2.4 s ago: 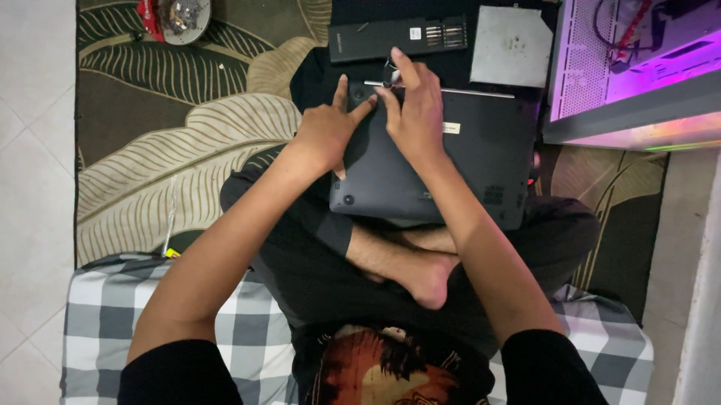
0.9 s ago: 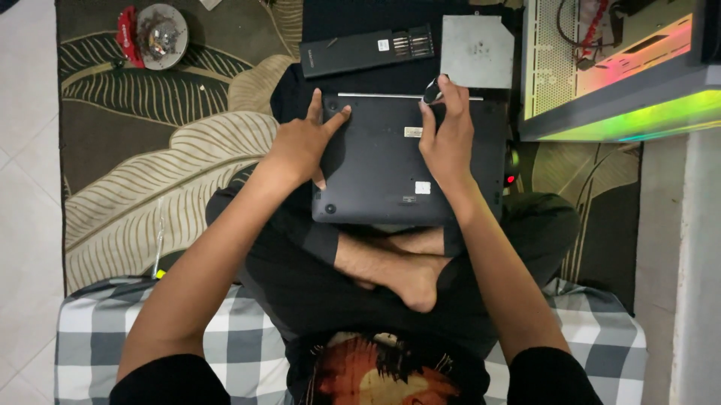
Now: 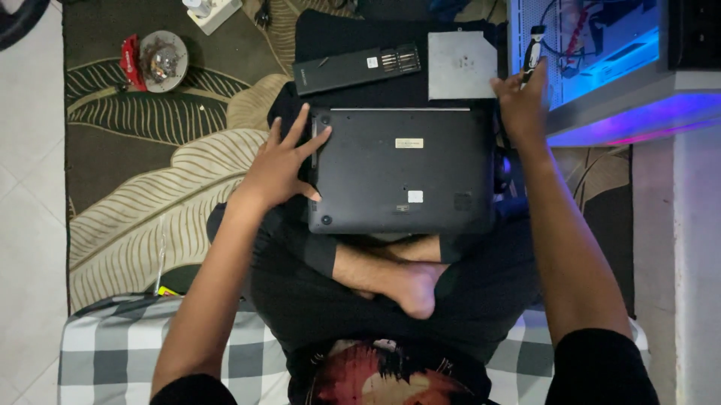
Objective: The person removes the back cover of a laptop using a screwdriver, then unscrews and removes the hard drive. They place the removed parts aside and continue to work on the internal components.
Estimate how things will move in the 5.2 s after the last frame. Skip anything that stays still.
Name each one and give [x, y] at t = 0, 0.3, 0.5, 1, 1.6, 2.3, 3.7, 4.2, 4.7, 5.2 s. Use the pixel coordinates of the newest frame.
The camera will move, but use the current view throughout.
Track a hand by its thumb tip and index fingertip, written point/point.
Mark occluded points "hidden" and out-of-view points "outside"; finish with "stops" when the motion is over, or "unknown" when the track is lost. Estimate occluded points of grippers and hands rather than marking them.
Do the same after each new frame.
black and white screwdriver: [532, 56] [516, 55] [528, 54] [518, 173] [524, 216] [489, 179] [459, 197] [453, 199] [447, 184] [452, 179]
flat silver laptop drive: [462, 65] [460, 67] [466, 65] [418, 168] [416, 186] [402, 190] [403, 198] [408, 193] [401, 191] [402, 191]
left hand: [310, 198]/[329, 128] [328, 202]/[325, 166] [327, 218]/[325, 194] [363, 192]/[372, 161] [417, 195]/[418, 181] stops
right hand: [494, 80]/[520, 64] [473, 84]/[528, 58] [492, 74]/[516, 62] [466, 187]/[493, 187] [484, 219]/[533, 182] [460, 187]/[534, 168] [428, 200]/[484, 184] [422, 205]/[484, 191] [427, 190]/[481, 164] [431, 191]/[482, 162]

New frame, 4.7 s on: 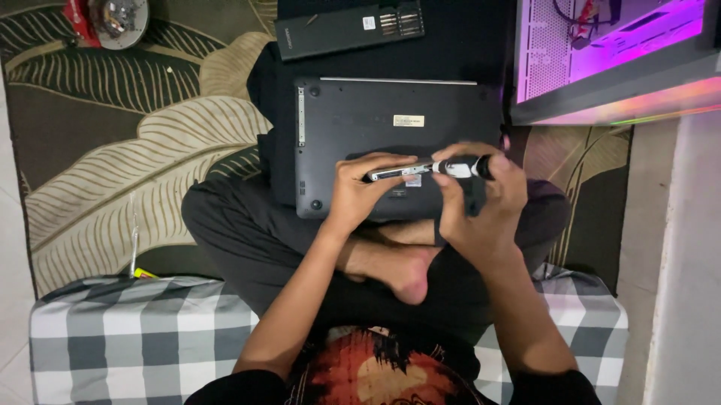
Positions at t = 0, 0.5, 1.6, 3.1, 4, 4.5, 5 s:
black and white screwdriver: [457, 169] [463, 163] [454, 168] [499, 29] [459, 39] [464, 40] [453, 40]
flat silver laptop drive: [401, 172] [403, 171] [400, 170] [418, 170] stops
right hand: [433, 174]/[502, 150] [437, 175]/[501, 146] [422, 176]/[493, 150] [472, 42]/[492, 16] [439, 51]/[453, 38] [446, 52]/[452, 36] [431, 51]/[444, 39]

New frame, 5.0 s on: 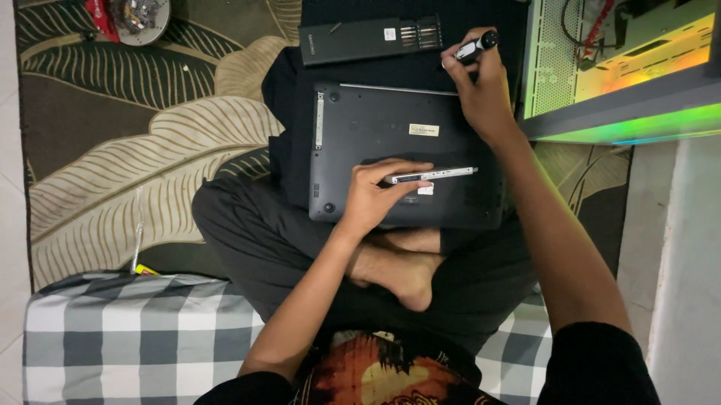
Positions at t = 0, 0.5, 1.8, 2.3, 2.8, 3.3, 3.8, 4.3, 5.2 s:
black and white screwdriver: [470, 49] [456, 73] [524, 138] [508, 124] [498, 124] [485, 131] [466, 135] [478, 130] [482, 131]
flat silver laptop drive: [431, 174] [429, 176] [443, 160] [445, 164] [440, 163] [435, 165] stops
left hand: [428, 185]/[429, 167] [428, 185]/[429, 169] [432, 151]/[403, 118] [428, 160]/[414, 106] [443, 168]/[441, 132] stops
right hand: [448, 59]/[461, 48] [435, 74]/[449, 73] [511, 140]/[565, 126] [483, 132]/[559, 113] [472, 133]/[544, 113] [465, 136]/[524, 116] [461, 143]/[492, 122] [454, 137]/[507, 114] [466, 142]/[516, 117]

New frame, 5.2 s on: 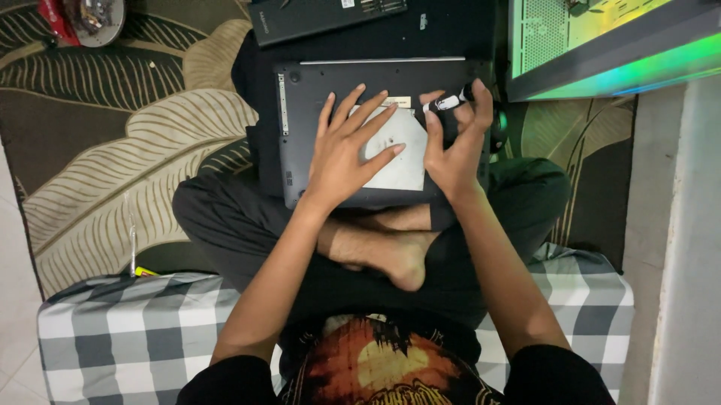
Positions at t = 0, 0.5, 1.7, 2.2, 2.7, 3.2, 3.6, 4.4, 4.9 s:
black and white screwdriver: [446, 102] [442, 106] [477, 86] [473, 86] [476, 83] [481, 85] [471, 89] [386, 82] [369, 93]
left hand: [404, 148]/[396, 108] [404, 146]/[397, 106] [399, 145]/[395, 107] [425, 116]/[424, 114] [394, 42]/[393, 34] [355, 125]/[353, 84] [370, 150]/[349, 100] [372, 145]/[359, 99] [377, 146]/[356, 105]
right hand: [431, 116]/[479, 84] [420, 113]/[478, 82] [457, 91]/[520, 62] [456, 90]/[516, 60] [457, 88]/[520, 63] [456, 88]/[532, 68] [446, 94]/[521, 71] [364, 97]/[402, 58] [353, 105]/[379, 72]

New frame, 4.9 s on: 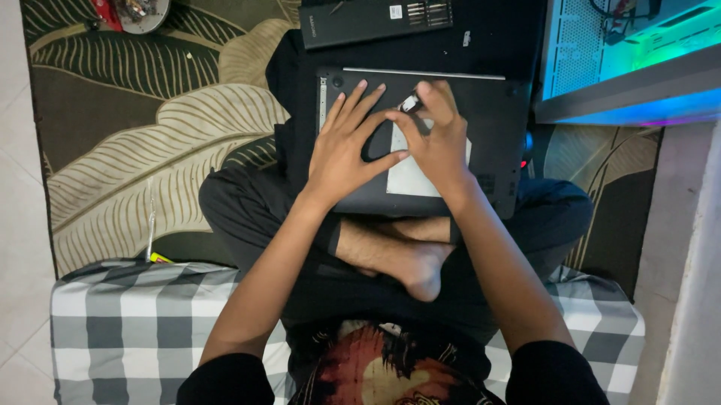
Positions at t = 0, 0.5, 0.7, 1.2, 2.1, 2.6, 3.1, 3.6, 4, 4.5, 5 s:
black and white screwdriver: [410, 102] [410, 102] [414, 99] [414, 100] [417, 93] [437, 79] [439, 77] [439, 78] [430, 79] [434, 75] [439, 73]
right hand: [391, 112]/[424, 82] [398, 112]/[422, 78] [409, 112]/[428, 84] [407, 113]/[427, 82] [403, 112]/[432, 74] [415, 89]/[466, 51] [418, 85]/[471, 44] [413, 91]/[466, 51] [401, 98]/[452, 55] [409, 89]/[464, 45] [416, 85]/[471, 41]

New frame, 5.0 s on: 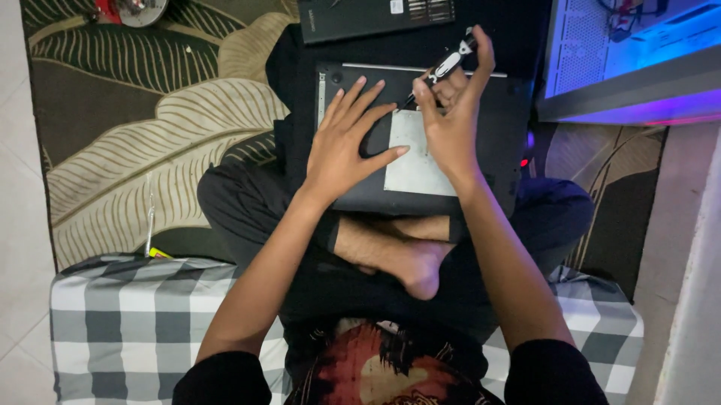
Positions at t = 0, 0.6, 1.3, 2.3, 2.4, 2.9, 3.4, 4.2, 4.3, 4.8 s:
black and white screwdriver: [444, 68] [428, 75] [436, 75] [434, 77] [434, 77] [432, 82] [434, 80] [402, 84] [408, 81] [452, 70]
right hand: [420, 80]/[477, 35] [402, 92]/[448, 45] [417, 90]/[462, 47] [413, 94]/[459, 53] [413, 94]/[458, 54] [411, 100]/[453, 60] [414, 97]/[456, 61] [390, 103]/[402, 55] [401, 103]/[417, 50] [422, 87]/[485, 35]

